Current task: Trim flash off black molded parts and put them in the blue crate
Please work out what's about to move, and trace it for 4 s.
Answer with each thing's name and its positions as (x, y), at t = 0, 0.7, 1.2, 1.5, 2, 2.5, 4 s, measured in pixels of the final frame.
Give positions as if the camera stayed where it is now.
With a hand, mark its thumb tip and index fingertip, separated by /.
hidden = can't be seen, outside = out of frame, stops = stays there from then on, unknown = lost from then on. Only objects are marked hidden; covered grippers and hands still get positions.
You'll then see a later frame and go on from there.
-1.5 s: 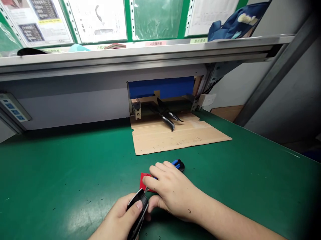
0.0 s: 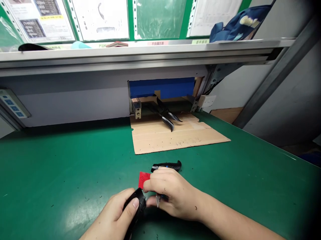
blue and black utility knife: (162, 188) (163, 189) (165, 191) (162, 192) (161, 192) (160, 178) (160, 195)
pair of black curved molded parts: (134, 209) (135, 208) (134, 209) (136, 212) (133, 207) (134, 207) (128, 209)
left hand: (140, 195)/(143, 196) (140, 194)/(141, 199) (141, 195)/(146, 196) (143, 196)/(148, 201) (141, 192)/(142, 203) (140, 196)/(141, 205) (128, 185)/(134, 205)
right hand: (144, 204)/(145, 193) (148, 190)/(150, 192) (153, 196)/(146, 195) (149, 201)/(149, 200) (152, 188)/(150, 190) (146, 200)/(142, 187) (144, 210)/(144, 199)

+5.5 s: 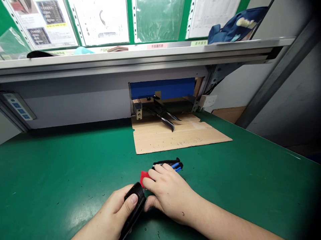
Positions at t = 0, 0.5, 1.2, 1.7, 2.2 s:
blue and black utility knife: (167, 175) (169, 179) (157, 190) (158, 193) (160, 189)
left hand: (140, 193)/(141, 208) (141, 198)/(146, 213) (136, 201)/(140, 210) (139, 208)/(136, 216) (139, 205)/(137, 215)
right hand: (138, 209)/(150, 188) (143, 205)/(152, 196) (141, 203)/(150, 192) (151, 193)/(153, 197) (150, 192)/(147, 193)

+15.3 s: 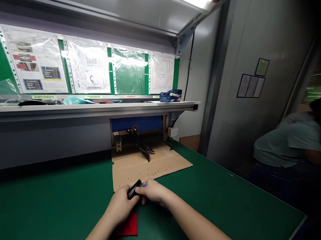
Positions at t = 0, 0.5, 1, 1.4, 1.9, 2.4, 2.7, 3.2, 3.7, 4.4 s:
blue and black utility knife: (144, 185) (149, 154) (157, 167) (117, 177) (119, 203) (131, 199) (132, 201) (120, 216) (116, 207) (120, 227)
pair of black curved molded parts: (134, 189) (104, 194) (90, 209) (83, 204) (87, 211) (92, 217) (90, 219) (91, 219) (90, 221) (90, 213)
black sprue with four molded parts: (142, 146) (142, 147) (134, 159) (70, 186) stops
left hand: (137, 194)/(136, 195) (111, 184)/(113, 185) (95, 199)/(97, 196) (87, 199)/(89, 190) (91, 210)/(88, 199) (95, 217)/(89, 204) (97, 221)/(89, 211) (98, 223)/(89, 213) (93, 222)/(83, 213) (91, 214)/(87, 199)
right hand: (136, 188)/(141, 196) (144, 156)/(146, 153) (148, 167)/(149, 169) (110, 183)/(112, 174) (115, 203)/(113, 204) (112, 221)/(121, 214) (111, 225)/(121, 217) (109, 226)/(125, 224) (114, 219)/(113, 217) (100, 233)/(103, 220)

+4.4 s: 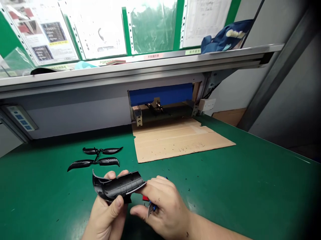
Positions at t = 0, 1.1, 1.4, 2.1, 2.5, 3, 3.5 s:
blue and black utility knife: (153, 207) (152, 194) (151, 200) (159, 179) (161, 182) (145, 195) (155, 189)
pair of black curved molded parts: (118, 186) (122, 191) (120, 191) (120, 193) (120, 194) (122, 198) (122, 195)
left hand: (120, 189)/(114, 171) (118, 178)/(122, 179) (114, 178)/(123, 179) (117, 177)/(126, 188) (117, 179)/(128, 185) (120, 182)/(132, 188) (115, 179)/(127, 182)
right hand: (132, 211)/(133, 193) (134, 201)/(137, 191) (132, 206)/(129, 204) (135, 196)/(142, 188) (132, 195)/(144, 193) (138, 209)/(145, 200) (140, 208)/(146, 195)

